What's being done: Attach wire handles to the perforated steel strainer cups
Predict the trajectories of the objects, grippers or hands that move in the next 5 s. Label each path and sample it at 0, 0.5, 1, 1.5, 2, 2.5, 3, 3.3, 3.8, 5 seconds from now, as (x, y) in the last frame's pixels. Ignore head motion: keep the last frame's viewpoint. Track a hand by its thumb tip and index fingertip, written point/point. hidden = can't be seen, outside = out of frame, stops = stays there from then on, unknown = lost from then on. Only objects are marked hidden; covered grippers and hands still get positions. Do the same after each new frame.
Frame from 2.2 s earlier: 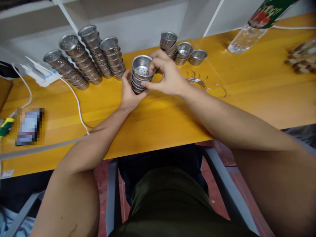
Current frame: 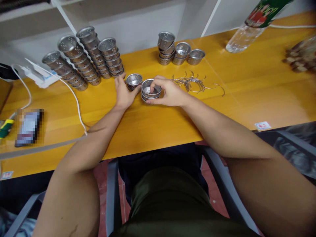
perforated steel strainer cup: (150, 88) (152, 83) (147, 84) (149, 86) (163, 82) (150, 101) stops
perforated steel strainer cup: (149, 97) (151, 92) (145, 91) (144, 94) (133, 77) (135, 76) (151, 83) (166, 69) (158, 83) (157, 84)
perforated steel strainer cup: (148, 101) (150, 96) (143, 97) (138, 92) (134, 87) (133, 86) (142, 90) (134, 80) (138, 86) hidden
perforated steel strainer cup: (134, 80) (143, 70) (143, 70) (143, 70) (143, 70) (143, 70) (143, 70) (143, 70) (143, 70) (136, 72)
perforated steel strainer cup: (133, 88) (143, 78) (143, 78) (143, 78) (143, 78) (143, 78) (143, 78) (143, 78) (143, 78) (131, 83)
left hand: (141, 87)/(126, 74) (140, 87)/(132, 76) (154, 102)/(146, 84) (156, 104)/(150, 88) (147, 90)/(130, 72) (142, 91)/(129, 71) (155, 100)/(146, 77) (145, 87)/(129, 71) (140, 95)/(132, 82) (147, 88)/(134, 76)
right hand: (144, 105)/(151, 93) (144, 100)/(153, 89) (139, 97)/(148, 90) (143, 91)/(145, 89) (151, 91)/(153, 74) (139, 106)/(142, 86) (141, 98)/(142, 76) (153, 84)/(157, 53) (150, 95)/(152, 72) (130, 86)/(132, 72)

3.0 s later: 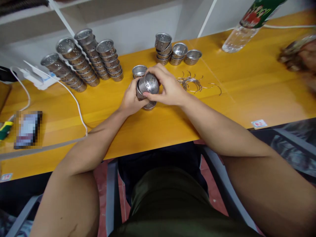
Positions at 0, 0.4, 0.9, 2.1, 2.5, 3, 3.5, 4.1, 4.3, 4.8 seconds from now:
perforated steel strainer cup: (149, 84) (164, 70) (156, 84) stops
perforated steel strainer cup: (140, 91) (133, 81) (137, 86) hidden (139, 90) (139, 90) (139, 90) (139, 90) (139, 90) hidden
perforated steel strainer cup: (139, 70) (139, 70) (139, 70) (133, 73) (149, 57) (151, 71) stops
perforated steel strainer cup: (140, 79) (140, 79) (140, 79) (129, 84) (127, 79) (127, 76) (129, 77) (131, 77) (132, 78) (134, 81)
curved wire handle: hidden hidden hidden hidden hidden hidden hidden (178, 72) (179, 69) (171, 69)
left hand: (154, 100)/(144, 78) (143, 88)/(127, 72) (139, 95)/(130, 83) (145, 89)/(132, 77) (142, 86)/(125, 70) (138, 88)/(124, 70) (140, 87)/(125, 71) (139, 90)/(126, 71) (139, 89)/(126, 71) (144, 93)/(131, 73)
right hand: (140, 99)/(140, 77) (151, 84)/(154, 54) (148, 95)/(150, 72) (128, 87)/(130, 73) (149, 69)/(142, 50) (143, 79)/(150, 69) (176, 81)/(175, 83) (182, 70)/(179, 71) (186, 67)/(181, 66) (163, 67)/(165, 68)

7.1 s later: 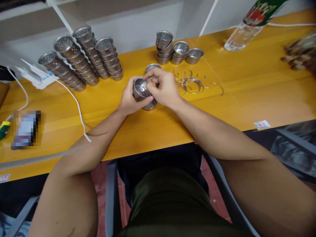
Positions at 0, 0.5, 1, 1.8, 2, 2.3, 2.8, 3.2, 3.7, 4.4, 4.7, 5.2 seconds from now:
perforated steel strainer cup: (137, 90) (137, 90) (137, 90) (137, 90) (137, 90) (137, 90) (137, 90) (137, 90) (134, 86) (135, 87) (136, 86) (135, 83)
perforated steel strainer cup: (141, 89) (134, 85) (138, 88) (139, 88) (139, 89) (138, 87) (136, 85) (138, 78) (215, 44) (197, 48) stops
left hand: (151, 104)/(143, 79) (143, 91)/(139, 79) (149, 102)/(143, 81) (150, 101)/(142, 82) (149, 100)/(142, 82) (149, 98)/(141, 80) (146, 95)/(136, 75) (146, 95)/(133, 71) (138, 90)/(132, 74) (140, 92)/(129, 76) (142, 93)/(129, 78) (141, 92)/(129, 75)
right hand: (138, 82)/(142, 82) (145, 92)/(143, 89) (144, 96)/(148, 91) (144, 98)/(148, 90) (144, 99)/(148, 91) (143, 95)/(146, 88) (142, 95)/(139, 91) (141, 93)/(145, 83) (214, 50)/(218, 52) (194, 55)/(199, 51) (187, 63)/(184, 61) (175, 81)/(175, 81)

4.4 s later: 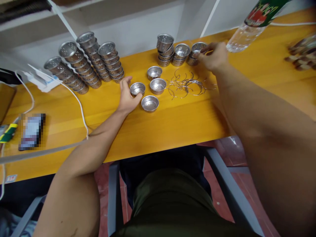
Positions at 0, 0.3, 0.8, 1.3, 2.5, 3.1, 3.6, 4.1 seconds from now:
perforated steel strainer cup: (137, 90) (138, 88) (137, 85) (139, 82) (141, 84) (145, 88) (145, 88) (142, 89)
curved wire handle: hidden hidden hidden (181, 75) (172, 68) (149, 83) stops
left hand: (142, 94)/(130, 78) (144, 95)/(131, 80) (143, 94)/(131, 77) (144, 95)/(131, 73) (145, 96)/(133, 74) (148, 101)/(140, 78) stops
right hand: (195, 56)/(200, 52) (188, 65)/(185, 63) (177, 83)/(176, 83) (183, 71)/(182, 70) (165, 69)/(170, 67) (145, 86)/(149, 84) (146, 88)/(148, 83) (142, 84)/(145, 85)

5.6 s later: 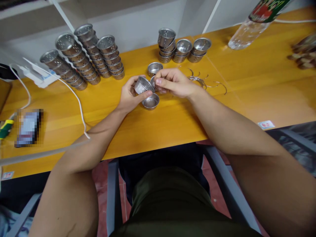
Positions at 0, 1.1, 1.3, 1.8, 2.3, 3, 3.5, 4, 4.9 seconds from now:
perforated steel strainer cup: (143, 86) (143, 84) (143, 84) (143, 83) (141, 82) (138, 80) (158, 57) (207, 40) (204, 42)
left hand: (148, 98)/(144, 77) (147, 98)/(143, 76) (147, 99)/(143, 75) (147, 97)/(143, 74) (146, 95)/(140, 73) (147, 90)/(136, 68) (146, 91)/(137, 72) (143, 90)/(137, 75) (154, 117)/(155, 92)
right hand: (155, 82)/(158, 86) (150, 87)/(153, 88) (151, 87)/(154, 89) (151, 87)/(154, 89) (151, 85)/(150, 81) (146, 97)/(141, 82) (162, 67)/(162, 66) (209, 49)/(206, 44) unknown

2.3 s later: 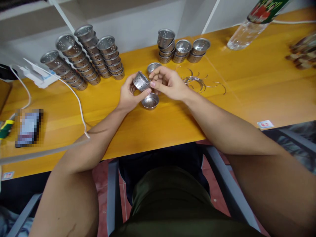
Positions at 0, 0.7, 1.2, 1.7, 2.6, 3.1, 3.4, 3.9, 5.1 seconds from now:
perforated steel strainer cup: (150, 101) (150, 101) (150, 101) (150, 101) (150, 101) (143, 87) (145, 88) (147, 87) (155, 97)
perforated steel strainer cup: (141, 82) (138, 80) (158, 57) (207, 40) (203, 43) stops
curved wire handle: hidden hidden hidden hidden hidden (176, 73) (157, 75) (150, 74) (151, 81)
left hand: (146, 95)/(140, 73) (147, 90)/(136, 68) (145, 91)/(137, 72) (143, 90)/(137, 75) (154, 117)/(155, 92) (150, 99)/(141, 75) (151, 102)/(145, 77) (152, 106)/(148, 76) (159, 110)/(157, 86)
right hand: (150, 85)/(150, 81) (146, 97)/(141, 82) (162, 67)/(162, 66) (209, 49)/(206, 45) unknown

